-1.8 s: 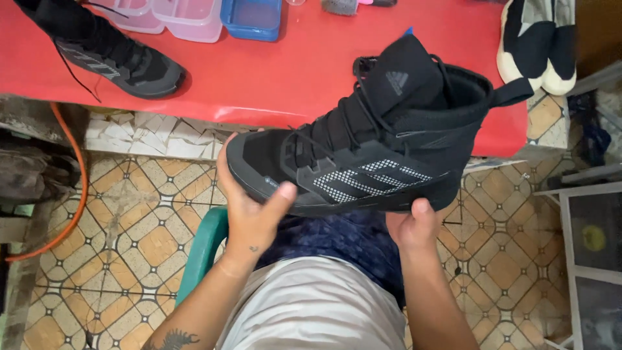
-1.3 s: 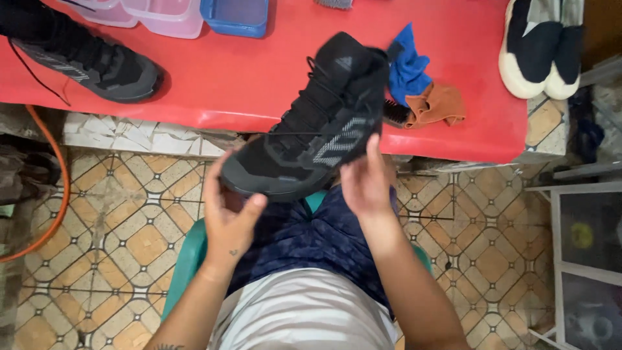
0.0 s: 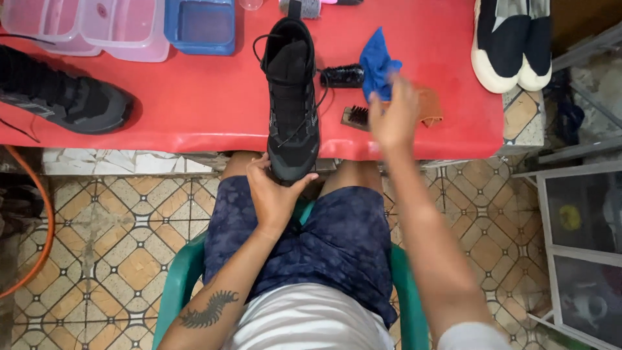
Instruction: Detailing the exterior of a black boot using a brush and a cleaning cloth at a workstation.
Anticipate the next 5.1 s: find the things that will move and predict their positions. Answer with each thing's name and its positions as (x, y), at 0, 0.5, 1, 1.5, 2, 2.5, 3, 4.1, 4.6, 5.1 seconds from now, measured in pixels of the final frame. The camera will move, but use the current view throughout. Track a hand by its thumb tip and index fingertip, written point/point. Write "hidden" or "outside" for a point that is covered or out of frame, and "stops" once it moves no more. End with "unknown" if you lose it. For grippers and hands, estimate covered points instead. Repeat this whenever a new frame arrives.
black high-top hiking boot: (293, 102) (271, 90) (273, 88) (274, 87) (270, 90) (277, 78) (274, 93) (261, 91) (279, 81) (286, 96)
blue cleaning cloth: (378, 64) (393, 49) (298, 114) (283, 138) (319, 124) (258, 143) (341, 127) (283, 106) (270, 136) (293, 159)
left hand: (313, 176)/(267, 163) (282, 167)/(234, 153) (284, 165)/(239, 151) (282, 166)/(241, 151) (281, 171)/(238, 150) (277, 167)/(244, 160) (288, 174)/(244, 162) (281, 171)/(238, 162) (275, 165)/(255, 166) (295, 176)/(261, 167)
right hand: (372, 94)/(389, 75) (398, 68)/(418, 47) (290, 150)/(293, 142) (279, 178)/(279, 173) (329, 131)/(336, 105) (253, 179)/(251, 176) (376, 114)/(384, 95) (285, 123)/(287, 114) (258, 179)/(256, 173) (312, 140)/(321, 128)

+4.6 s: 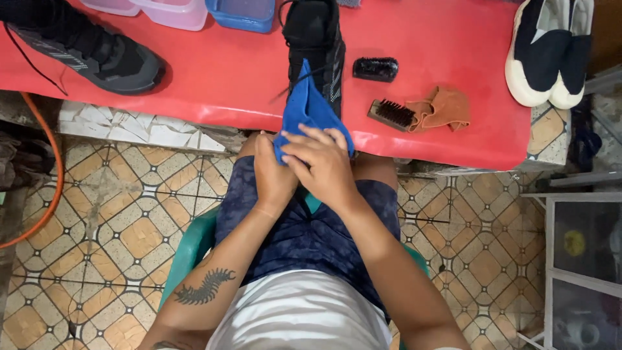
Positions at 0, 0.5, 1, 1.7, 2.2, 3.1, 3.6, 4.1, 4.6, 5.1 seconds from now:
black high-top hiking boot: (315, 63) (319, 79) (321, 85) (322, 85) (322, 82) (323, 77) stops
blue cleaning cloth: (309, 112) (328, 136) (339, 116) (378, 107) (331, 130) (334, 160) (345, 181) (341, 215) (341, 207) (348, 220)
left hand: (299, 147)/(280, 145) (317, 161)/(285, 147) (322, 165)/(288, 139) (323, 168)/(289, 141) (313, 165)/(291, 146) (328, 173)/(315, 154) (301, 201)/(304, 163) (282, 204)/(263, 165) (283, 223)/(282, 180) (280, 221)/(273, 220)
right hand: (283, 158)/(281, 151) (341, 125)/(352, 115) (333, 136)/(337, 113) (376, 133)/(368, 111) (316, 160)/(311, 145) (378, 128)/(361, 110) (425, 175)/(421, 158) (406, 211)/(414, 187) (391, 235)/(399, 191) (423, 205)/(413, 198)

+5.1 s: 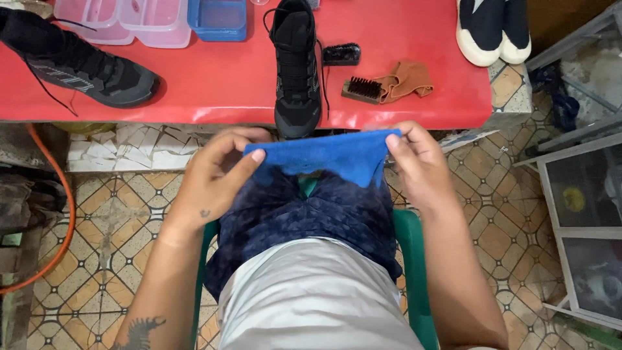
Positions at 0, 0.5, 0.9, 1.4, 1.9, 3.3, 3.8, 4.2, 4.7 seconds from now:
blue cleaning cloth: (326, 156) (307, 137) (321, 148) (316, 101) (294, 134) (301, 123) (302, 117) (280, 108) (325, 51)
left hand: (265, 154)/(259, 156) (313, 155)/(301, 146) (310, 149)/(305, 147) (299, 138)/(285, 133) (269, 105)/(284, 121) (257, 121)/(291, 130) (250, 121)/(286, 134) (242, 125)/(290, 127) (262, 129)/(293, 129)
right hand: (391, 138)/(383, 137) (309, 169)/(304, 152) (326, 150)/(330, 130) (310, 111)/(319, 97) (276, 149)/(277, 140) (312, 120)/(316, 113) (303, 117)/(308, 111) (281, 136)/(269, 118) (327, 37)/(324, 41)

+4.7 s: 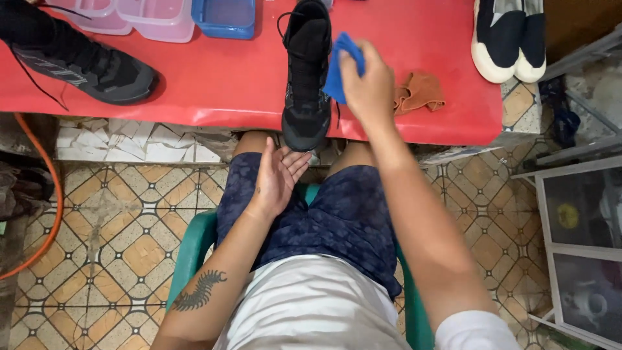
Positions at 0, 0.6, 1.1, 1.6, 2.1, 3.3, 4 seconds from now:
blue cleaning cloth: (342, 66) (306, 30) (347, 19) (307, 139) (323, 105) (317, 89) (317, 130)
left hand: (268, 141)/(300, 140) (279, 139)/(302, 134) (278, 138)/(301, 134) stops
right hand: (346, 52)/(341, 55) (298, 33)/(319, 28) (343, 12)/outside (314, 152)/(304, 135) (324, 125)/(321, 109) (329, 99)/(320, 79) (314, 140)/(306, 126)

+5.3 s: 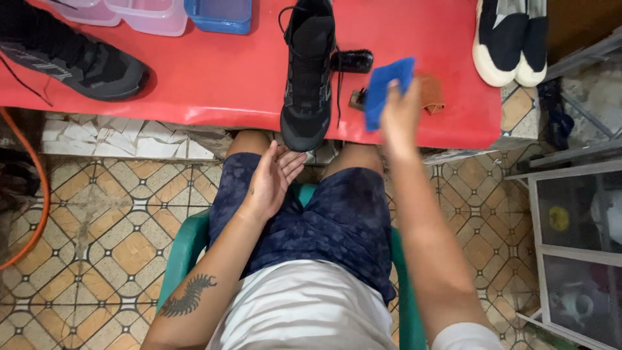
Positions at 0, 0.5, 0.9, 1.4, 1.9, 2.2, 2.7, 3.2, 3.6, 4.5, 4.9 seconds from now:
black high-top hiking boot: (308, 76) (309, 72) (309, 70) (310, 74) (269, 138) (274, 160) (287, 167) (290, 184) (301, 183) stops
blue cleaning cloth: (388, 89) (443, 45) (413, 63) stops
left hand: (274, 142)/(289, 145) (278, 139)/(292, 138) (281, 134)/(283, 127) (273, 132)/(287, 132) (218, 151)/(276, 122) (215, 174)/(277, 143) (230, 174)/(294, 149) (240, 193)/(306, 175) (250, 184)/(318, 170) (260, 177)/(335, 175) (256, 172)/(328, 168)
right hand: (393, 77)/(414, 73) (468, 30)/(472, 29) (341, 132)/(340, 134) (320, 130)/(317, 128) (326, 267)/(329, 223) (348, 328)/(367, 241) outside/(337, 237) outside/(329, 266) outside/(351, 241) outside/(343, 235) (352, 343)/(337, 225)

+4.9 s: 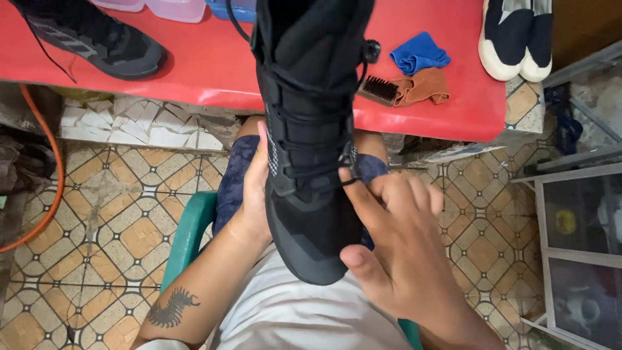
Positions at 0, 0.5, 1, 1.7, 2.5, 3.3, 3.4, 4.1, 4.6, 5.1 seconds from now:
black high-top hiking boot: (309, 134) (286, 131) (284, 131) (300, 126) (314, 116) (295, 123) (295, 122) (307, 132) (286, 135) (273, 138)
left hand: (266, 124)/(333, 122) (259, 120)/(324, 117) (265, 111)/(318, 107) (257, 126)/(320, 120) (275, 136)/(314, 113) (254, 125)/(313, 121) (256, 125)/(313, 121) (267, 130)/(328, 124) (248, 136)/(300, 129) (241, 140)/(278, 127)
right hand: (349, 259)/(339, 173) (415, 218)/(366, 178) (393, 196)/(385, 185) (350, 227)/(335, 179) (301, 254)/(312, 192) (351, 230)/(328, 179) (344, 240)/(326, 180) (320, 238)/(316, 187) (379, 143)/(374, 124) (374, 72)/(389, 47)

